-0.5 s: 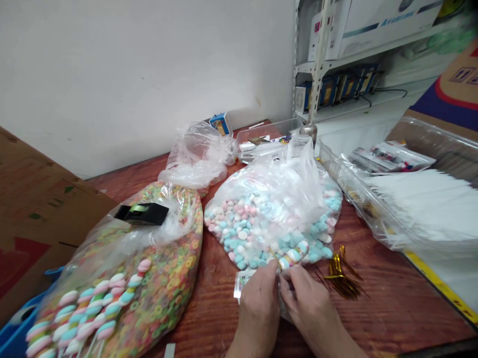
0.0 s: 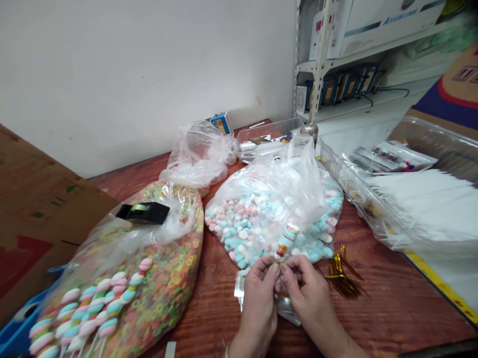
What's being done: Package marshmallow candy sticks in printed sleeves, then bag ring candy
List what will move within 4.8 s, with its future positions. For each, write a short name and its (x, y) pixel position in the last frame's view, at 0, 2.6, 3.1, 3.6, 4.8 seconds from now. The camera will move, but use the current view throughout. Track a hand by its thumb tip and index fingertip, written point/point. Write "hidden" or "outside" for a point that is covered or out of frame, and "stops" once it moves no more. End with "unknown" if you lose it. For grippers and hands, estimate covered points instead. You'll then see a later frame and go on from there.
wrapped marshmallow stick: (287, 242) outside hidden hidden hidden
left hand: (279, 263)/(277, 263) outside unknown

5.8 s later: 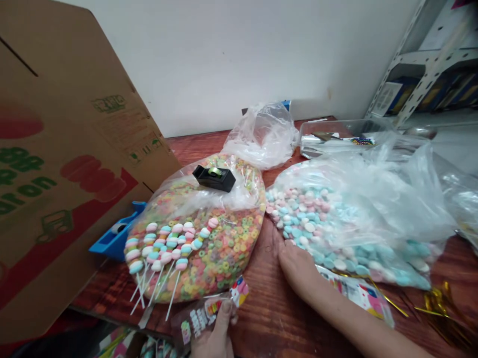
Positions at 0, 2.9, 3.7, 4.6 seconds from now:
printed clear sleeve: (209, 313) (222, 301) (230, 292) (228, 298)
left hand: (231, 300)/(223, 305) (233, 288)/(231, 281) (236, 284)/(229, 284) (227, 283)/(232, 297)
right hand: (289, 251)/(279, 255) (252, 301)/(249, 292) (256, 289)/(246, 294) (249, 307)/(236, 295)

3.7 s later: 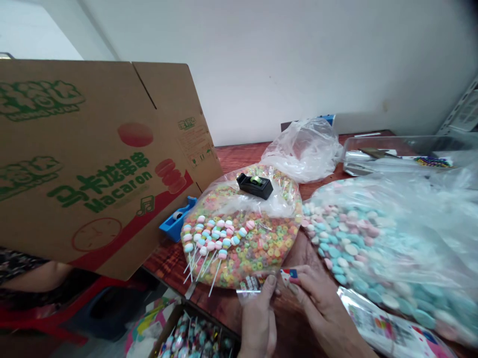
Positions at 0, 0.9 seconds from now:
left hand: (273, 277)/(265, 277) (265, 275)/(268, 289)
right hand: (292, 286)/(282, 288) (285, 300)/(274, 285)

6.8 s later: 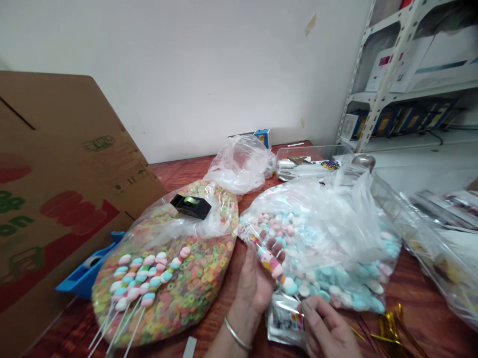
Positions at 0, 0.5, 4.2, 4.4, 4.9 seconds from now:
marshmallow candy stick: (277, 271) (281, 275) (293, 275) stops
left hand: (255, 243)/(264, 237) (265, 245)/(275, 248) (279, 247)/(282, 250) (279, 247)/(284, 251) (284, 246)/(287, 249)

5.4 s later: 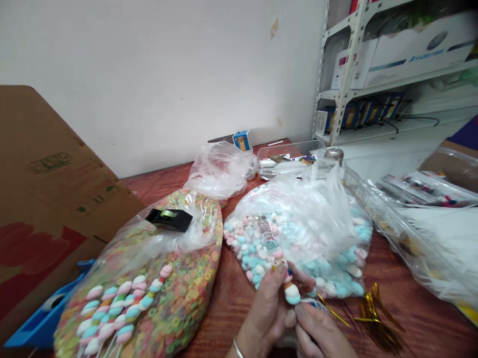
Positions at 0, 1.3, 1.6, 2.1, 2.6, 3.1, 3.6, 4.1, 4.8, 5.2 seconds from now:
marshmallow candy stick: (288, 281) (275, 272) (275, 275) (277, 269) (277, 276) (278, 262) (280, 251) (272, 271) (289, 256) (292, 278)
printed clear sleeve: (270, 244) (257, 252) (258, 255) (260, 252) (270, 267) (274, 257) (278, 248) (270, 268) (288, 252) (288, 272)
left hand: (280, 261)/(290, 264) (258, 239)/(262, 233) (261, 241)/(265, 239) (266, 242)/(269, 243) (260, 253)/(271, 241) (281, 252)/(289, 262) (287, 267)/(292, 263) (260, 239)/(263, 239) (305, 281)/(308, 274) (312, 298)/(314, 293)
right hand: (299, 304)/(293, 330) (302, 311)/(293, 308) (300, 306)/(294, 321) (301, 308)/(295, 297) (303, 301)/(299, 323) (301, 299)/(293, 298) (302, 290)/(296, 302) (301, 312)/(294, 333) (308, 287)/(297, 291) (317, 316)/(309, 314)

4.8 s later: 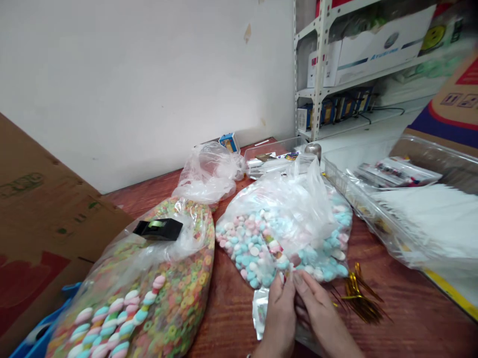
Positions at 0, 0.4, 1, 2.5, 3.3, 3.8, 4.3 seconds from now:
marshmallow candy stick: (276, 251) (280, 271) (264, 292) (264, 282) (283, 272) (287, 268) (301, 267)
printed clear sleeve: (274, 248) (276, 266) (262, 288) (263, 277) (281, 267) (289, 263) (303, 264)
gold twist tie: (318, 293) (318, 293) (323, 292) (323, 306) (305, 309) (305, 295) (290, 287)
left hand: (290, 272)/(295, 265) (298, 286)/(300, 282) (279, 309)/(278, 306) (276, 302)/(279, 298) (294, 291)/(294, 291) (285, 284)/(288, 287) (286, 289)/(288, 273)
right hand: (293, 277)/(285, 283) (303, 302)/(298, 303) (332, 307)/(328, 307) (319, 285)/(316, 292) (310, 310)/(302, 312) (312, 306)/(314, 321) (294, 291)/(305, 312)

